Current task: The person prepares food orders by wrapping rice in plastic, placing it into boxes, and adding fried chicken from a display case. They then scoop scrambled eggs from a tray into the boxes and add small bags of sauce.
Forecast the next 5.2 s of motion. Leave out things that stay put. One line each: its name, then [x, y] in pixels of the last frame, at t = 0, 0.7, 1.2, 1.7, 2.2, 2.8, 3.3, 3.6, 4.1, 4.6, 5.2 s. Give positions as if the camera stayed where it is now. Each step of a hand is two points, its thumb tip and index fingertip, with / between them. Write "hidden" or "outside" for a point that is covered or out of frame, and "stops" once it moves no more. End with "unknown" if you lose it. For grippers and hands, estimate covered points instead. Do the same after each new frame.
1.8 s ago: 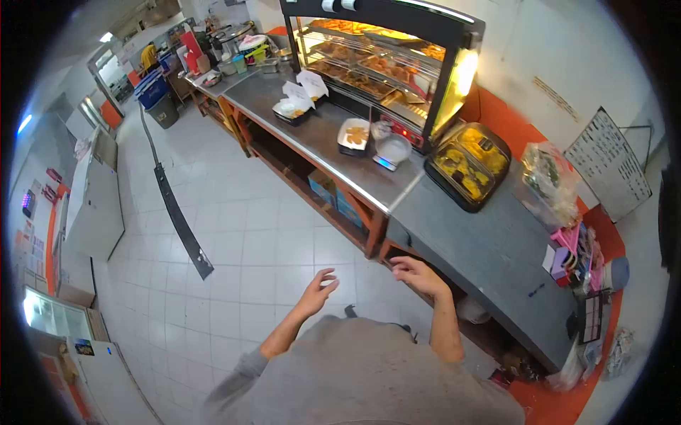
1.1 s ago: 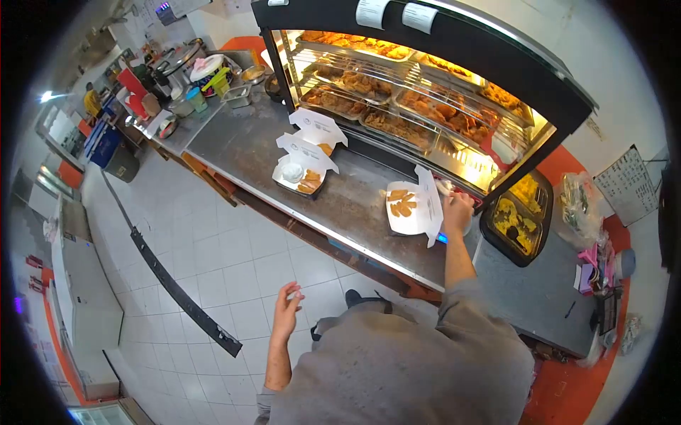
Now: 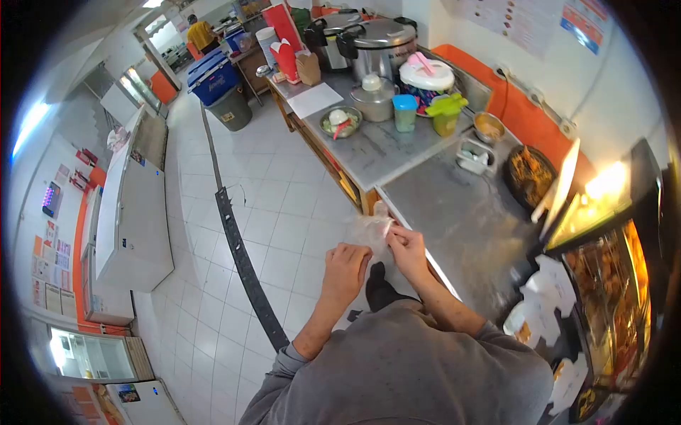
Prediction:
small white cup: [337, 117] [337, 117] [337, 117] [337, 117] [338, 117] [338, 115] [342, 118] [336, 101] [345, 121] [341, 122] [331, 106]
red rice paddle: [342, 127] [342, 127] [342, 127] [342, 127] [342, 127] [335, 115] [333, 126] [341, 121] [343, 99] [348, 110] [346, 114]
left hand: [367, 257]/[367, 253] [343, 120]/[342, 117] [347, 114]/[349, 113] [334, 108]/[338, 100] [327, 117]/[340, 103] [329, 105]/[337, 109] [333, 107]/[340, 112] [330, 92]/[336, 92] [340, 107]/[348, 115] [340, 105]/[345, 116] [325, 94]/[334, 98]
right hand: [388, 233]/[387, 235] [357, 100]/[348, 103] [381, 101]/[374, 109] [351, 79]/[375, 81] [344, 128]/[351, 133] [333, 115]/[335, 121] [333, 121]/[334, 130] [340, 118]/[341, 125] [338, 105]/[346, 104] [342, 114]/[345, 118] [341, 116]/[345, 121]

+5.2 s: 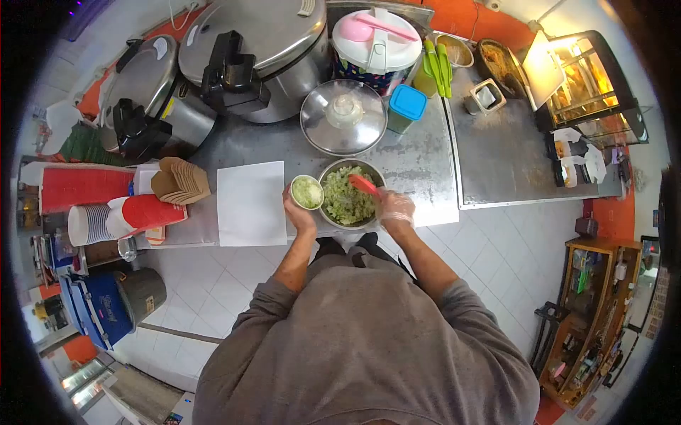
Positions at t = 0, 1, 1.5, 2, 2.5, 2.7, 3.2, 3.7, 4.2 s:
small white cup: [306, 192] [349, 190] [349, 190] [332, 185] [251, 216] [229, 226] [253, 196] [356, 193] [353, 193]
red rice paddle: [365, 186] [356, 193] [355, 191] [348, 187] [357, 204] stops
left hand: [290, 191]/[300, 181] [330, 181]/[346, 178] [331, 181]/[347, 177] [320, 177]/[338, 172] [234, 215]/[245, 205] [207, 222]/[217, 215] [259, 199]/[245, 190] [357, 206]/[352, 182] [223, 193]/[226, 181]
right hand: [376, 197]/[379, 196] [374, 215]/[374, 196] [365, 209]/[363, 208] [362, 202]/[362, 210] [375, 203]/[383, 195] [379, 205]/[383, 201] [386, 213]/[389, 209] [418, 212]/[420, 209] [323, 203]/[322, 200]

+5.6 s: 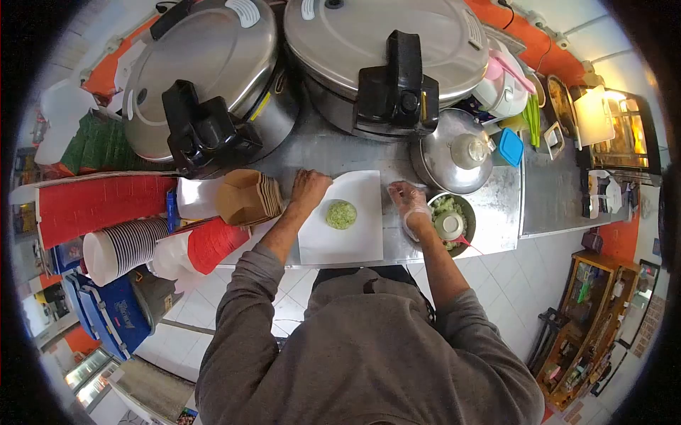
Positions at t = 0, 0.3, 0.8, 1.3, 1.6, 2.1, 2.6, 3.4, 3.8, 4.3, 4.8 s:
left hand: [330, 185]/[326, 181] [324, 186]/[324, 182] [319, 193]/[325, 186] [313, 227]/[323, 217] [318, 229]/[337, 216] [332, 246]/[338, 219] [341, 255]/[340, 232] [324, 217]/[329, 210] [326, 222]/[326, 217] [327, 223]/[324, 221] [325, 220]/[322, 209]
right hand: [391, 192]/[392, 188] [388, 191]/[390, 187] [381, 193]/[379, 177] [380, 221]/[377, 215] [382, 217]/[382, 204] [370, 221]/[375, 214] [376, 226]/[372, 234] [374, 216]/[379, 209] [356, 217]/[352, 200] [365, 211]/[365, 201] [360, 216]/[358, 199]

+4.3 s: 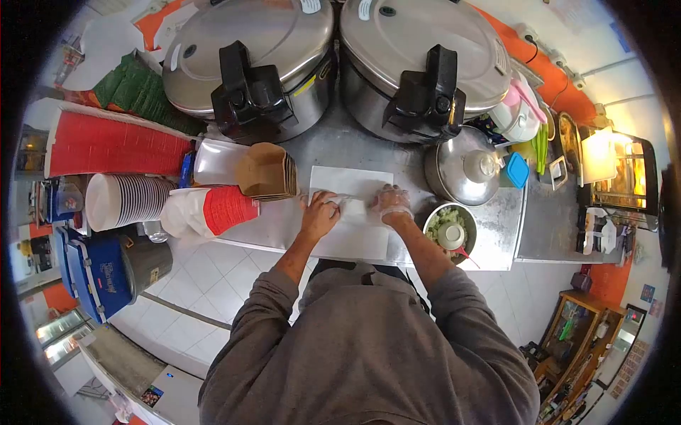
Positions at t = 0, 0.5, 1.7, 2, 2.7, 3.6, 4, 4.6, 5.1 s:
small white cup: [451, 236] [451, 236] [451, 236] [451, 236] [451, 236] [453, 236] [446, 225] [412, 209] [410, 214]
red rice paddle: [461, 252] [461, 252] [461, 252] [461, 252] [461, 252] [461, 252] [461, 252] [446, 225] [466, 237]
white wrapping paper sheet: [354, 208] [354, 209] [351, 210] [354, 209] [421, 208] [500, 235] stops
left hand: [337, 213]/[335, 211] [336, 210]/[335, 200] [338, 207]/[335, 202] [342, 200]/[338, 194] [414, 213]/[420, 182] [460, 252]/[476, 230] [462, 249]/[470, 224] [414, 218]/[416, 209] [409, 223]/[415, 212]
right hand: [376, 208]/[376, 199] [369, 212]/[370, 197] [367, 205]/[369, 202] [368, 217]/[367, 211] [410, 225]/[421, 216] [504, 231]/[507, 231] [502, 236]/[503, 235] [463, 240]/[462, 227] [474, 254]/[474, 253]

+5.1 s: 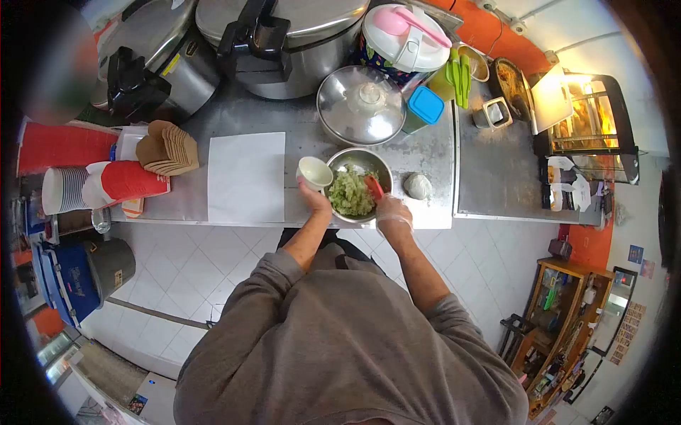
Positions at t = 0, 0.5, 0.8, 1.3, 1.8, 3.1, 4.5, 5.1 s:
small white cup: [314, 173] [313, 168] [312, 167] [323, 149] [327, 155] [355, 182] [338, 184] [320, 167]
red rice paddle: [375, 188] [359, 205] [367, 179] [369, 207] [359, 195] [366, 185] [369, 189] [349, 194]
left hand: [296, 176]/[308, 166] [293, 173]/[304, 163] [293, 169]/[305, 159] [304, 148]/[315, 141] [311, 154]/[321, 149] [350, 164]/[363, 177] [332, 167]/[337, 173] [303, 164]/[321, 153]
right hand: [382, 205]/[385, 205] [358, 207]/[362, 206] [374, 201]/[378, 185] [379, 206]/[383, 208] [361, 198]/[361, 198] [381, 215]/[383, 194] [388, 206]/[381, 208] [361, 206]/[364, 209]

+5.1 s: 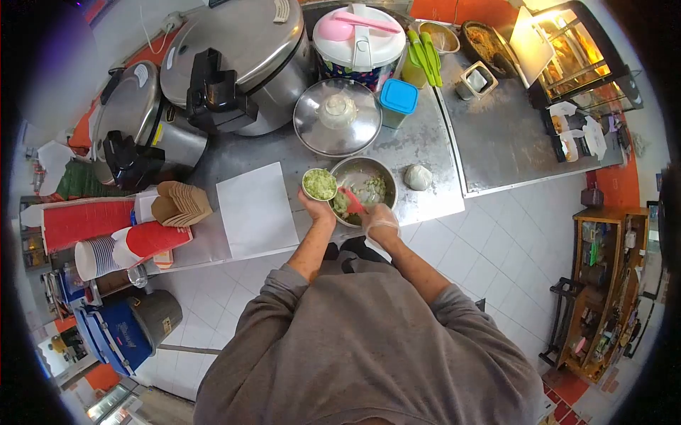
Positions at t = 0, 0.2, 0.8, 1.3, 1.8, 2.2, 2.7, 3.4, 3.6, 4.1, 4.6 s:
small white cup: [319, 185] [317, 185] [355, 190] [353, 193] [355, 191] [267, 203] [243, 208] [237, 209] [253, 211] [261, 213] [250, 197]
red rice paddle: [353, 203] [357, 203] [386, 174] [370, 183] [355, 182] [366, 195] stops
left hand: [299, 188]/[313, 172] [294, 187]/[309, 173] [339, 181]/[358, 180] [334, 185]/[351, 179] [333, 181]/[354, 177] [247, 203]/[265, 193] [259, 210]/[240, 199] [236, 226]/[233, 206] [239, 230]/[234, 206] [241, 231]/[233, 206] [238, 232]/[228, 211]
right hand: [363, 212]/[367, 214] [368, 220]/[369, 214] [396, 201]/[396, 195] [377, 208]/[373, 216] [370, 205]/[369, 209] [374, 206]/[390, 190] [394, 205]/[397, 202] [244, 232]/[232, 208] [254, 224]/[244, 209] [260, 225]/[254, 206] [255, 210]/[253, 186]

